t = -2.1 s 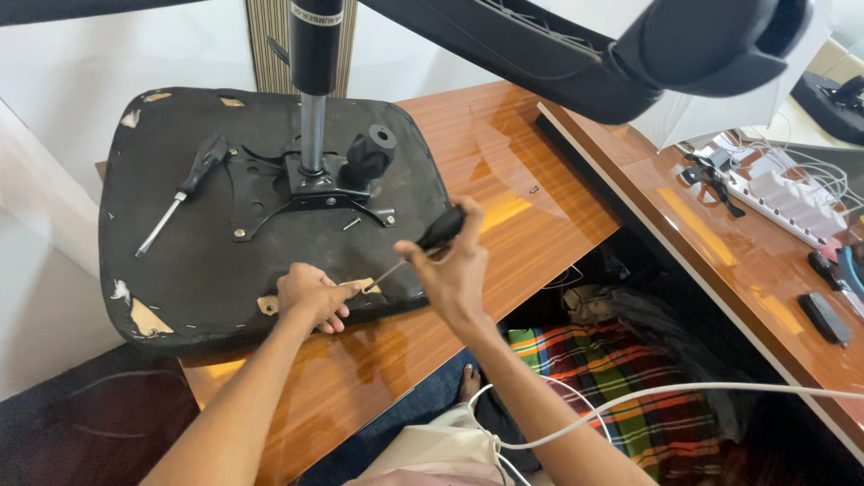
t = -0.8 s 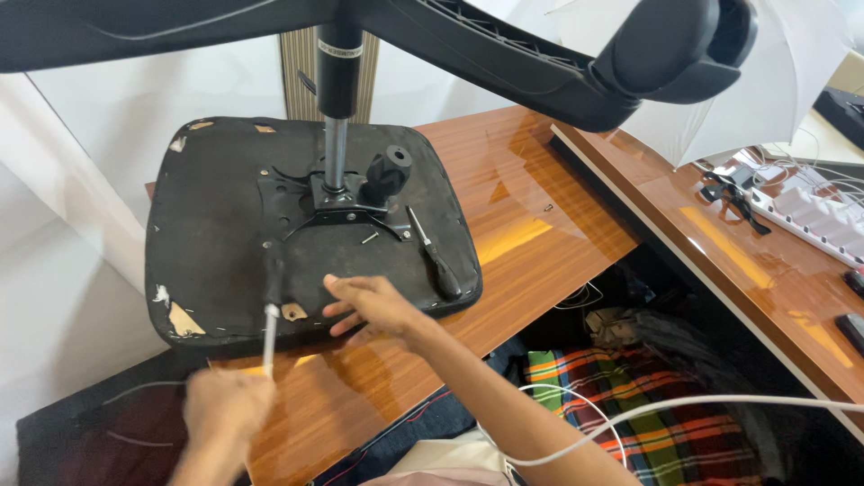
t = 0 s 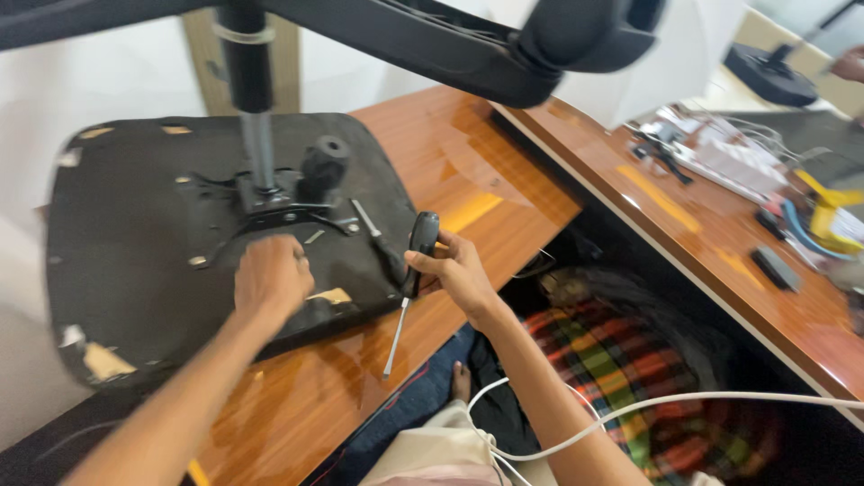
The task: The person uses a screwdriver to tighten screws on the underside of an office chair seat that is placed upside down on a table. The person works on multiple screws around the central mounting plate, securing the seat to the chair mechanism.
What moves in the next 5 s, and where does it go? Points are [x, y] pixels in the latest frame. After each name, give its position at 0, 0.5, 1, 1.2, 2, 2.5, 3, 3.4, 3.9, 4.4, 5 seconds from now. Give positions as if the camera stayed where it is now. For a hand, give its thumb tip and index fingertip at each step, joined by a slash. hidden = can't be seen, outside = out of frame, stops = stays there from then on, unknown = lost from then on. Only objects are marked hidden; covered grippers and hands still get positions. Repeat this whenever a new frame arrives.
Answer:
long black-handled flathead screwdriver: [408, 294] [422, 299] [363, 267] [333, 267] [309, 263] [298, 265] [292, 271] [273, 261] [261, 258] stops
small silver screw: [315, 236] [283, 275] [250, 316] [227, 331] [229, 319] [229, 322] [229, 326] [232, 324] stops
left hand: [303, 266]/[298, 258] [313, 262]/[317, 253] [269, 309]/[266, 300] [262, 319]/[258, 312] [272, 318]/[267, 316] [276, 321]/[272, 314] [278, 322]/[269, 316] [281, 321]/[271, 317] [284, 325]/[275, 324] stops
right hand: [409, 255]/[412, 251] [422, 265]/[427, 257] [373, 241]/[403, 188] [343, 242]/[373, 190] [314, 247]/[352, 194] [293, 253]/[327, 193] [286, 258]/[320, 201] [266, 263]/[275, 192] [255, 271]/[247, 194] [248, 280]/[231, 209] [251, 282]/[233, 200]

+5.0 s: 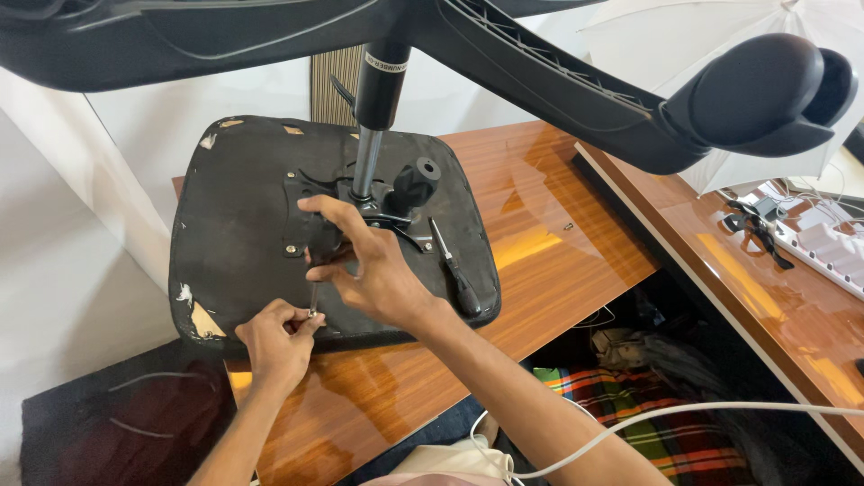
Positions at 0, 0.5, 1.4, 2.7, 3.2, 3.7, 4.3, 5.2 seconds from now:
right hand: [310, 278]/[305, 201] [306, 283]/[312, 201] [303, 281]/[315, 206] [317, 277]/[329, 199] [311, 273]/[315, 194] [314, 271]/[315, 199] [306, 275]/[294, 197] [296, 284]/[297, 205]

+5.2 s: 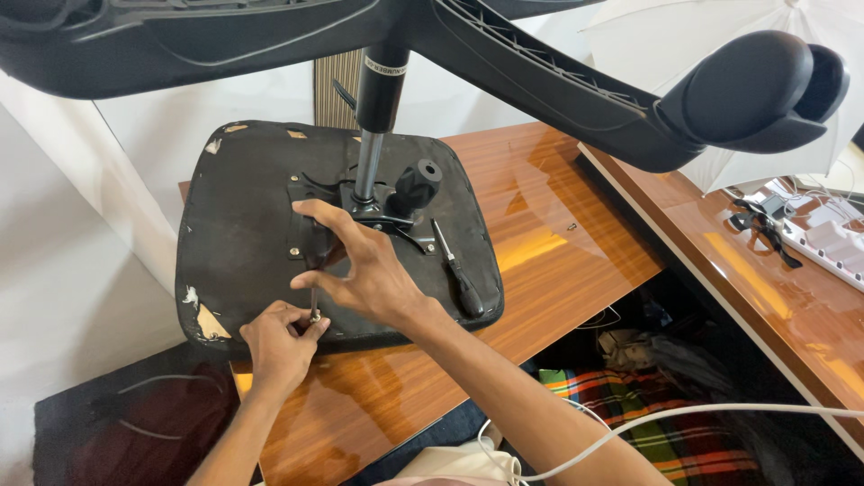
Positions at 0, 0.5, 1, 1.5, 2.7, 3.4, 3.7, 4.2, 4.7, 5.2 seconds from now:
long black-handled flathead screwdriver: [316, 263] [326, 262] [322, 261] [328, 258] [334, 259] [329, 262] stops
right hand: [302, 284]/[302, 206] [308, 276]/[319, 197] [300, 279]/[314, 199] [308, 274]/[319, 195] [321, 267]/[321, 192] [315, 271]/[327, 197] [313, 273]/[327, 196] [307, 274]/[317, 195] [312, 273]/[330, 196] [308, 271]/[325, 192]

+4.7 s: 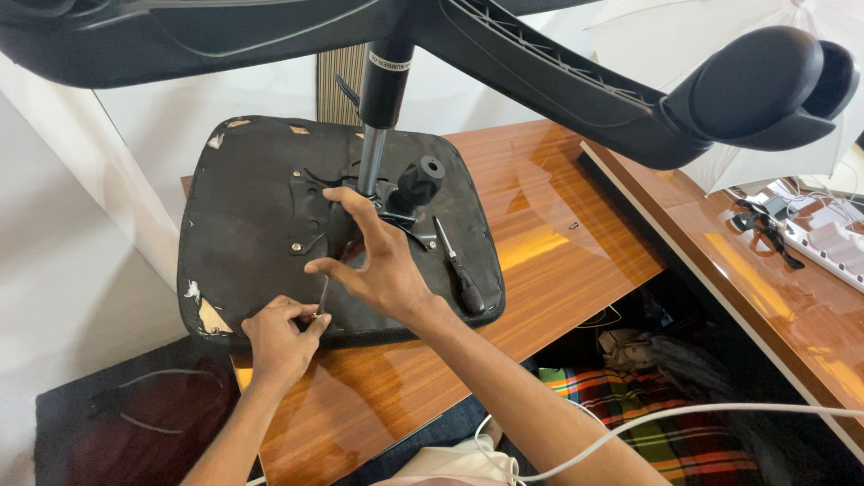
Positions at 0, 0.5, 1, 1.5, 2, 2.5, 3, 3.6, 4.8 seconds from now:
right hand: [313, 269]/[333, 192] [310, 267]/[328, 188] [310, 268]/[325, 188] [315, 268]/[328, 190] [309, 269]/[329, 189] [316, 268]/[328, 193] [333, 264]/[329, 201] [318, 270]/[316, 205] [313, 276]/[332, 197]

